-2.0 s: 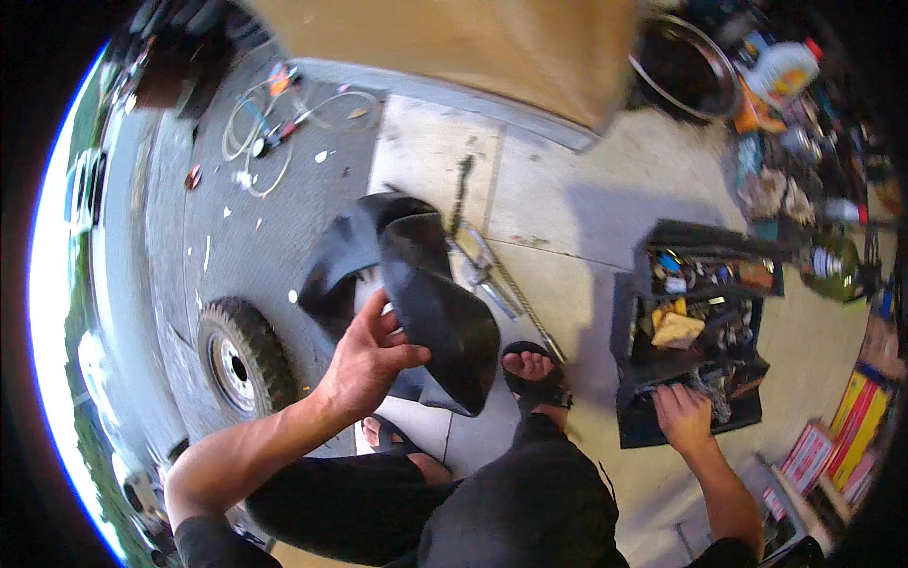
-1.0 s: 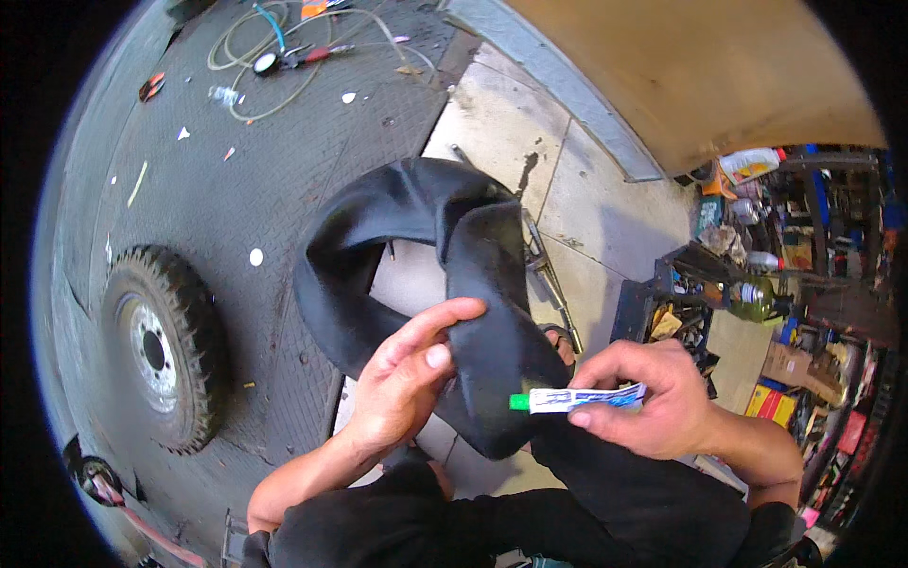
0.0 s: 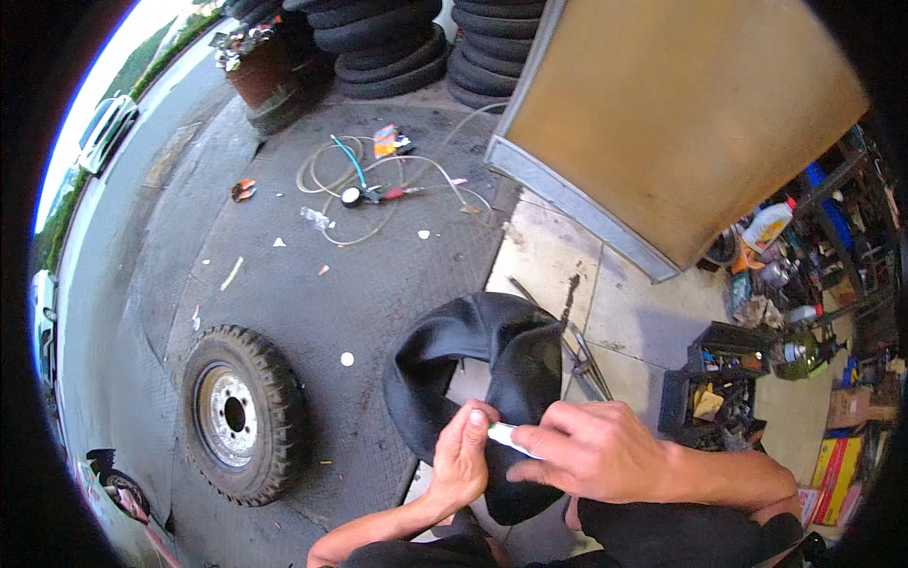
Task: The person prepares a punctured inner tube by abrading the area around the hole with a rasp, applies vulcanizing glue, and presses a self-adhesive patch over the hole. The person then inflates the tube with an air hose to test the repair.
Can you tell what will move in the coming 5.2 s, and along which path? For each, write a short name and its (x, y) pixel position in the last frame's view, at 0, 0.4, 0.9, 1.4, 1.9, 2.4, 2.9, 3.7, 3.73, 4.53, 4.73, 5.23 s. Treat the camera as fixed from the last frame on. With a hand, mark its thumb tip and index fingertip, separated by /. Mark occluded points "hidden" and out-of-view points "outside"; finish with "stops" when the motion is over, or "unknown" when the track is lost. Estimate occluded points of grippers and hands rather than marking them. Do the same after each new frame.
black rubber inner tube: (504, 383) (500, 384) (496, 394) (492, 394) (489, 395) (494, 397) (493, 395) (498, 390) (504, 385) (509, 392) (532, 392) (510, 378)
white and blue glue tube: (511, 436) (525, 437) (569, 424) (557, 439) (556, 438) (571, 441) (532, 439) (525, 424) (531, 424) (733, 428) (707, 452) hidden
small green cap: (502, 435) (497, 432) (483, 438) (480, 433) (485, 435) (495, 441) (495, 438) hidden hidden (723, 417) hidden hidden
left hand: (477, 411)/(496, 425) (480, 416)/(505, 432) (459, 413)/(487, 446) (459, 409)/(491, 440) (464, 411)/(495, 439) (474, 417)/(500, 448) (475, 414)/(501, 444) (473, 423)/(490, 447) (475, 427)/(488, 448) (414, 371)/(464, 379) (465, 357)/(508, 368) (506, 432)/(513, 396)
right hand: (537, 461)/(525, 436) (546, 449)/(533, 442) (557, 436)/(563, 417) (547, 444)/(552, 432) (550, 443)/(556, 428) (561, 451)/(567, 437) (534, 444)/(531, 433) (525, 430)/(522, 412) (525, 429)/(526, 410) (736, 434)/(735, 428) (738, 439)/(745, 426) (569, 472)/(553, 426)

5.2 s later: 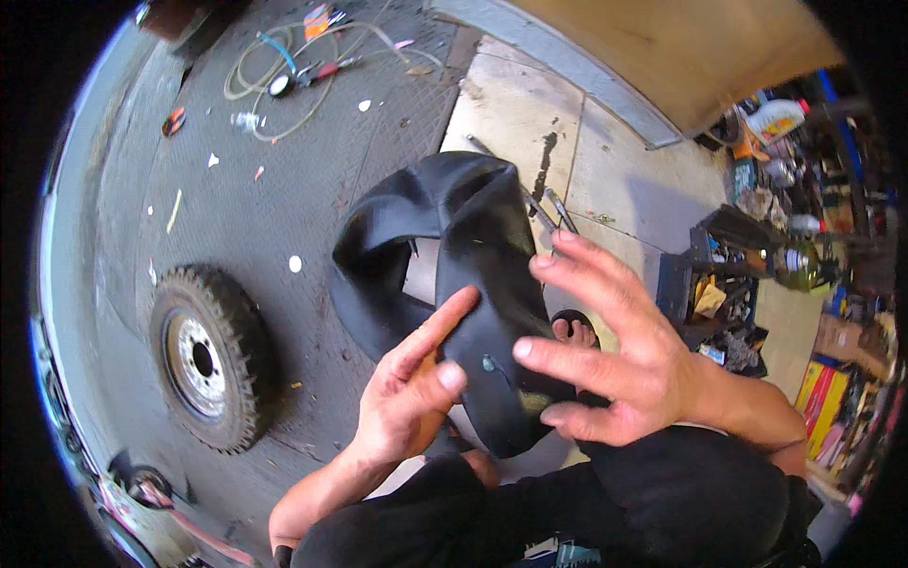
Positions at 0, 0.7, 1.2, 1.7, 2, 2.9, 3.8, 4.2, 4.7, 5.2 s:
black rubber inner tube: (461, 270) (439, 278) (441, 279) (442, 279) (444, 276) (439, 276) (434, 281) stops
left hand: (456, 355)/(471, 292) (459, 413)/(445, 305) (457, 414)/(441, 306) (466, 427)/(447, 305) (463, 426)/(444, 310) (457, 431)/(437, 305) (453, 426)/(424, 303) (453, 434)/(430, 307) stops
right hand: (551, 409)/(524, 346) (495, 424)/(480, 367) (490, 428)/(470, 350) (512, 462)/(465, 373) (501, 459)/(448, 367) (499, 422)/(462, 359) (495, 408)/(459, 353) (511, 425)/(467, 361) (491, 399)/(457, 325) (490, 402)/(450, 343)

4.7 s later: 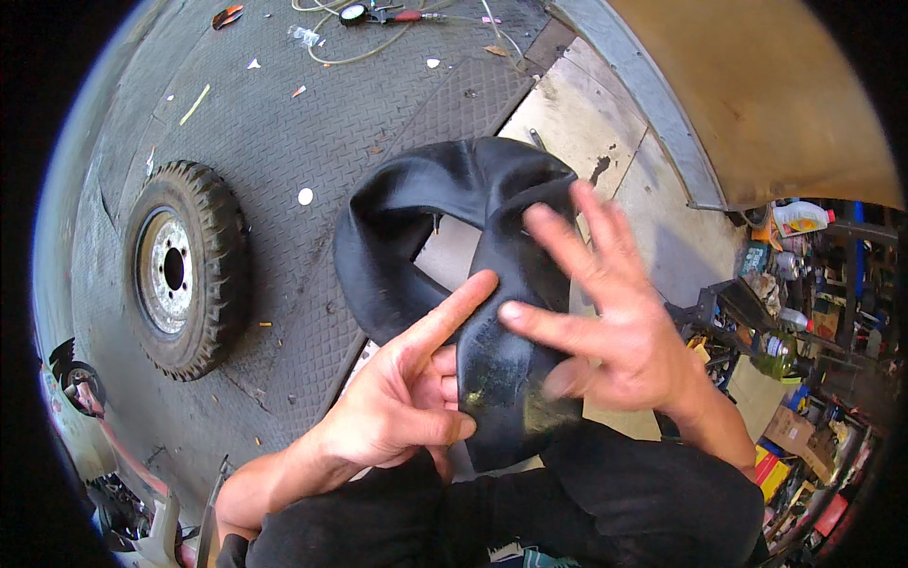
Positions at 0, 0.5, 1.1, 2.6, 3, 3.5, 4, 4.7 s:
black rubber inner tube: (494, 258) (491, 260) (489, 257) (522, 289) (502, 271) (495, 265) (490, 269) (487, 271)
left hand: (478, 430)/(478, 281) (474, 434)/(478, 286) (475, 438)/(473, 284) (469, 441)/(494, 373) (472, 471)/(500, 397) (468, 462)/(508, 384) (474, 464)/(506, 420) (470, 455)/(507, 399)
right hand: (532, 400)/(512, 314) (528, 404)/(500, 331) (541, 419)/(509, 340) (499, 330)/(491, 232) (505, 302)/(529, 252) (499, 292)/(525, 244) (486, 302)/(508, 259) (482, 291)/(497, 269)

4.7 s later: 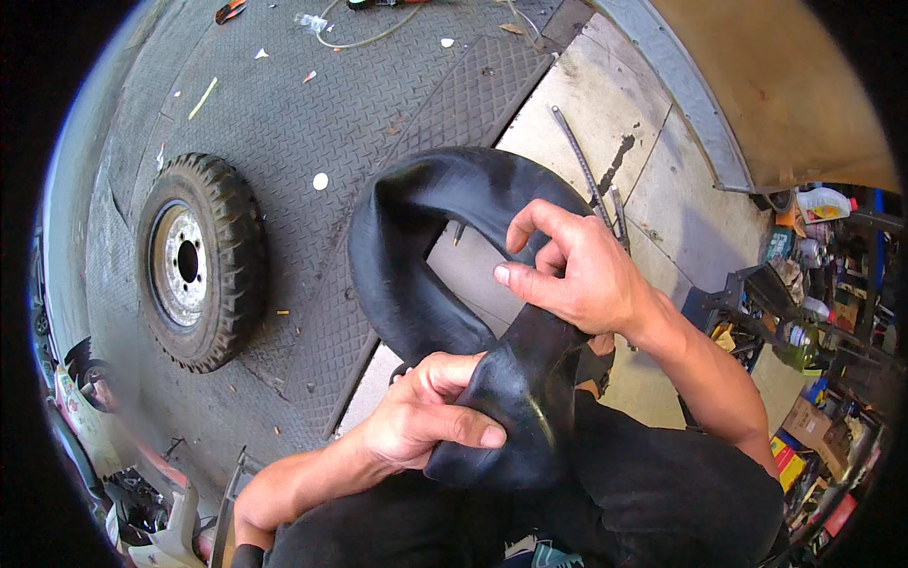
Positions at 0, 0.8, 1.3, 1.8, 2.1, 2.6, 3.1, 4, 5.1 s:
black rubber inner tube: (514, 253) (511, 253) (509, 250) (592, 309) (653, 312) (658, 319) (588, 301) (651, 245) (662, 258)
left hand: (496, 451)/(535, 390) (510, 450)/(548, 374) (502, 459)/(541, 414) (536, 436)/(534, 303) (575, 421)/(626, 291) (649, 347)/(616, 283) (566, 286)/(578, 264) (644, 256)/(637, 260) (736, 361)/(728, 362)
right hand: (508, 274)/(524, 250) (531, 264)/(541, 247) (519, 270)/(531, 252) (671, 304)/(683, 306) (707, 401)/(711, 412) (757, 400)/(758, 401) (724, 419)/(736, 405) (764, 397)/(768, 396) (740, 365)/(736, 362)

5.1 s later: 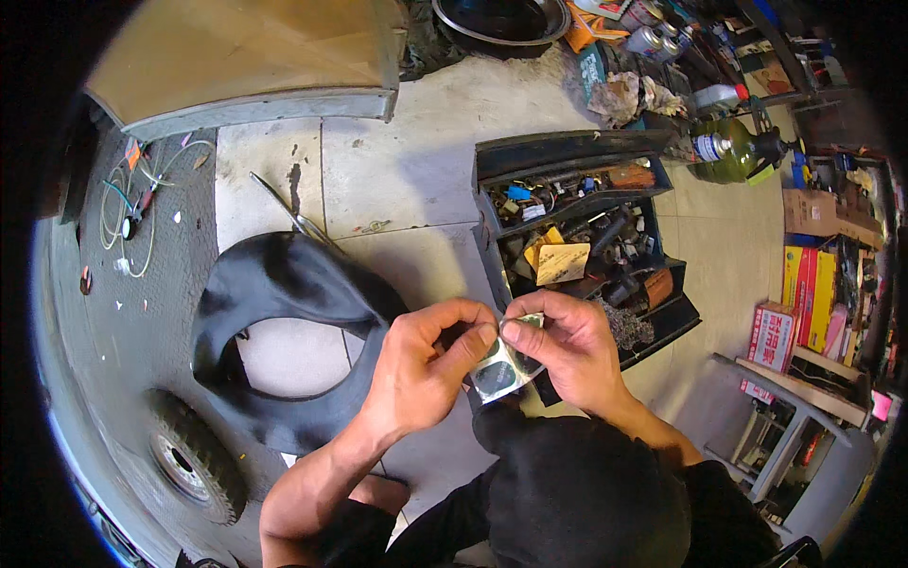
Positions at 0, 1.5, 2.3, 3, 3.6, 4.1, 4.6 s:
sheet of repair patches: (506, 365) (505, 333) (498, 374) (581, 265) (668, 295) hidden hidden
single green and black repair patch: hidden hidden hidden (421, 323) (409, 331) (482, 329) (462, 323)
left hand: (486, 329)/(487, 330) (504, 336)/(497, 325) (492, 371)/(487, 352) (425, 320)/(427, 326) (407, 325)/(409, 324) (469, 340)/(465, 316) (464, 349)/(451, 323)
right hand: (504, 327)/(503, 322) (518, 333)/(513, 321) (503, 366)/(506, 361) (589, 261)/(583, 265) (681, 289)/(678, 282) (612, 299)/(616, 277) (479, 340)/(473, 326)

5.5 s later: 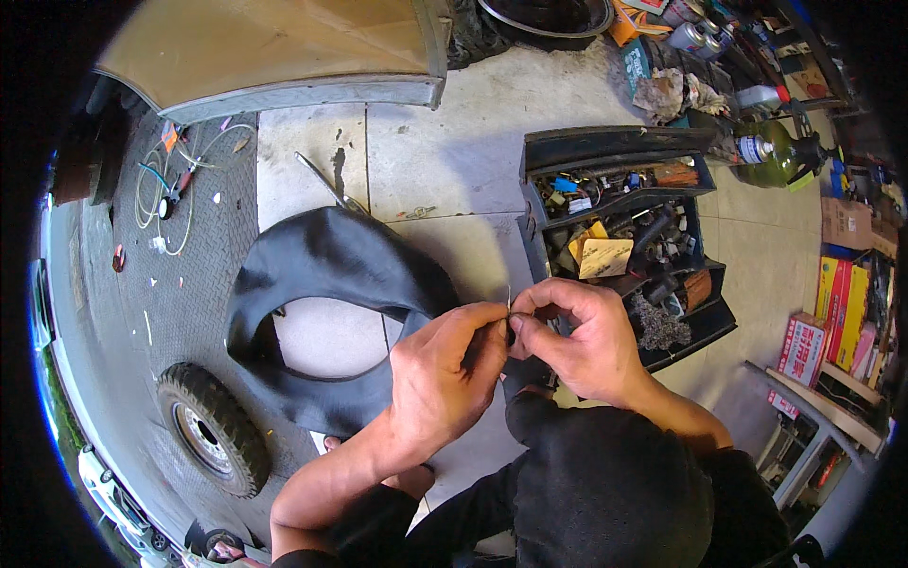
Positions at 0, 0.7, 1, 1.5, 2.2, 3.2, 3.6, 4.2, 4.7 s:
single green and black repair patch: (509, 312) (512, 333) (532, 298) (520, 303) (539, 286) (506, 298) (495, 296) (494, 332) (605, 283)
white foil patch backing: hidden hidden (531, 298) (519, 301) (496, 286) hidden hidden hidden hidden
left hand: (497, 327)/(498, 310) (491, 333)/(493, 330) (463, 306)/(477, 306) (506, 320)/(503, 302) (466, 278)/(471, 285) (444, 287)/(478, 294) (459, 317)/(477, 319) (456, 335)/(471, 342) (375, 321)/(359, 303)
right hand: (513, 322)/(516, 313) (525, 335)/(508, 335) (567, 295)/(536, 287) (526, 313)/(520, 302) (582, 288)/(545, 281) (541, 293)/(506, 292) (528, 306)/(505, 297) (518, 330)/(522, 312) (619, 286)/(638, 274)

